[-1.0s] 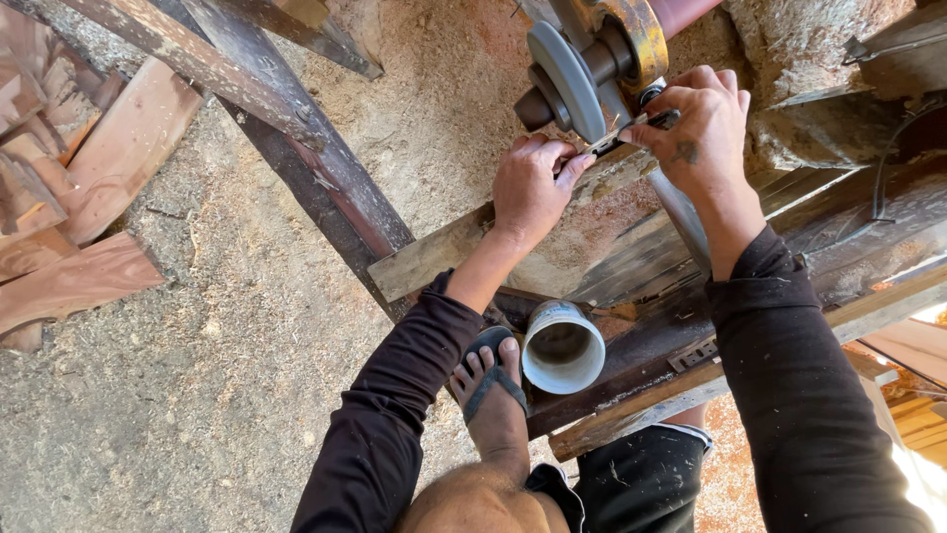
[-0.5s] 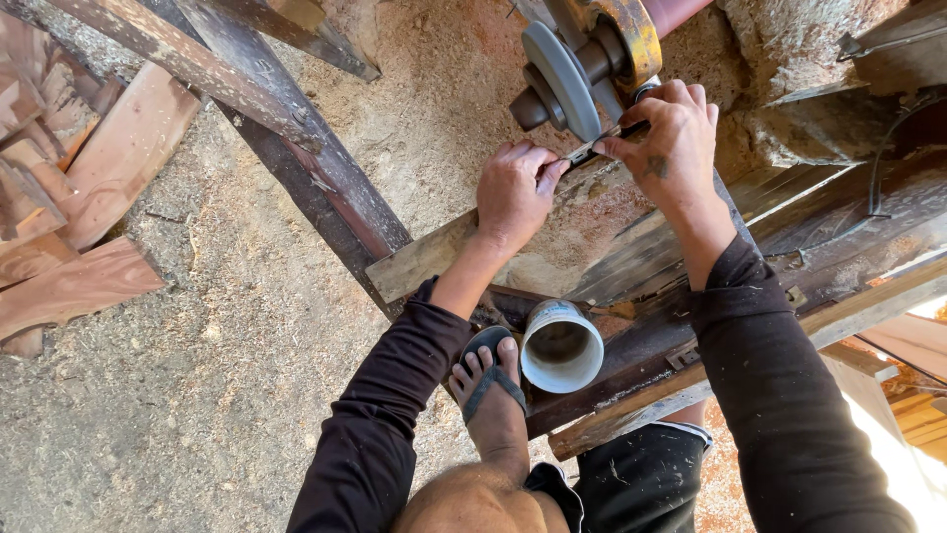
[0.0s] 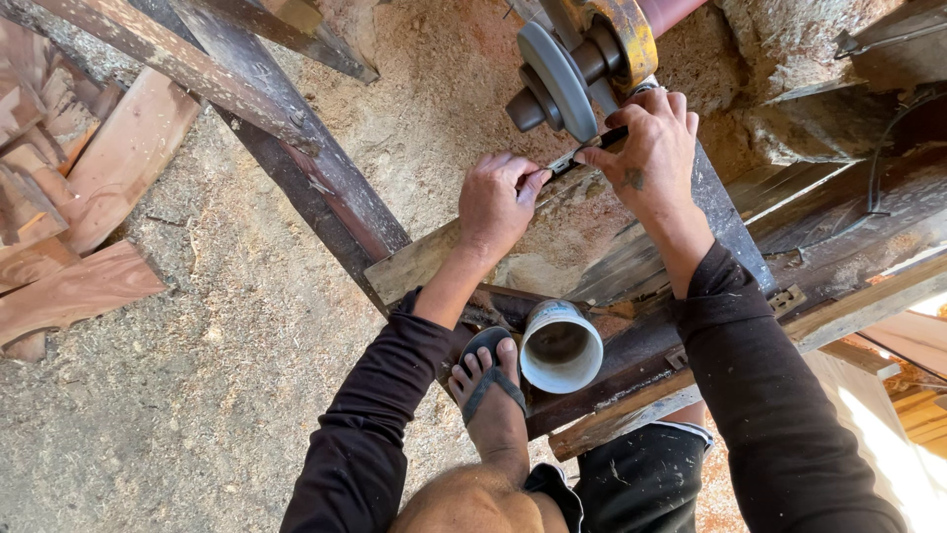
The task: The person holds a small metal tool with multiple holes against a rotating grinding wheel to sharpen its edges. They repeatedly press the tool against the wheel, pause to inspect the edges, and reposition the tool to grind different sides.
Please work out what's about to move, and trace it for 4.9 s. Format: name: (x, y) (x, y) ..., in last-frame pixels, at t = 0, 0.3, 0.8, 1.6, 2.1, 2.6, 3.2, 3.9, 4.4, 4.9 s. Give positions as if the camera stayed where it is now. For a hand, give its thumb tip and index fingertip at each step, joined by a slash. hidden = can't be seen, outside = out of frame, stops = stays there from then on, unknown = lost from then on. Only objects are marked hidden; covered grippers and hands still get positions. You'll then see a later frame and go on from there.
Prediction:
small metal blade with holes: (571, 160) (580, 151) (594, 143) (585, 146) (573, 154) (589, 144) (598, 141) (593, 144) (596, 271) (638, 338)
left hand: (551, 178)/(537, 178) (561, 165)/(547, 168) (570, 164)/(549, 160) (568, 162)/(552, 165) (554, 171)/(539, 174) (576, 156)/(559, 157) (581, 162)/(559, 158) (564, 162)/(547, 167) (566, 277)/(557, 282) (632, 349)/(619, 335)
right hand: (578, 164)/(611, 126) (586, 154)/(612, 120) (610, 134)/(639, 107) (592, 152)/(617, 120) (579, 161)/(611, 126) (597, 143)/(624, 115) (613, 130)/(640, 101) (628, 149)/(649, 125) (613, 301)/(634, 257) (651, 348)/(655, 330)

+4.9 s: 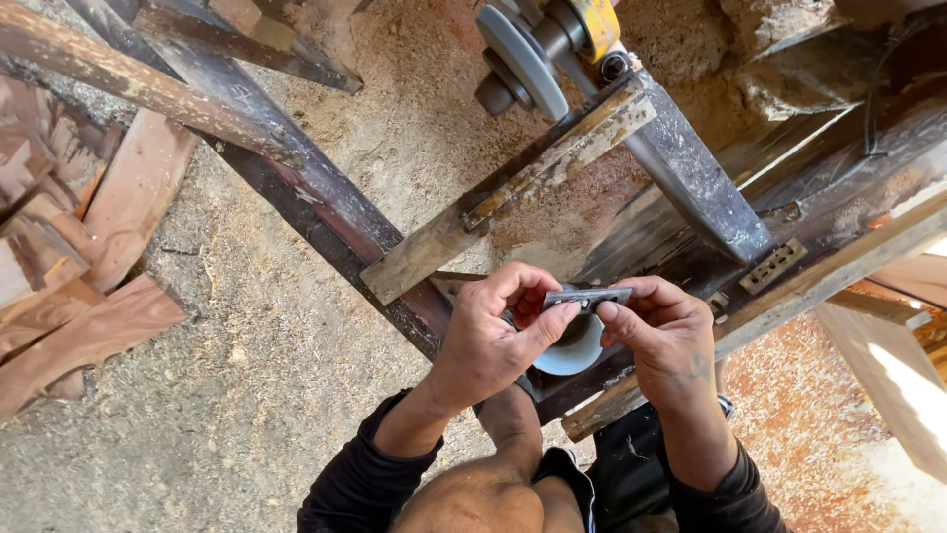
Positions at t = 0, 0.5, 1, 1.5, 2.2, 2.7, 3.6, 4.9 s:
small metal blade with holes: (587, 299) (627, 316) (630, 331) (621, 332) (620, 329) (614, 307) (618, 312) hidden
left hand: (572, 309)/(561, 297) (614, 327)/(599, 312) (622, 359)/(601, 321) (612, 365)/(591, 329) (609, 349)/(591, 328) (583, 318)/(586, 295) (608, 341)/(606, 309) (590, 342)/(590, 346)
right hand: (608, 309)/(611, 291) (638, 329)/(647, 311) (648, 351)/(664, 328) (644, 353)/(660, 330) (642, 340)/(650, 317) (637, 322)/(639, 301) (631, 322)/(631, 291) (707, 340)/(747, 298)

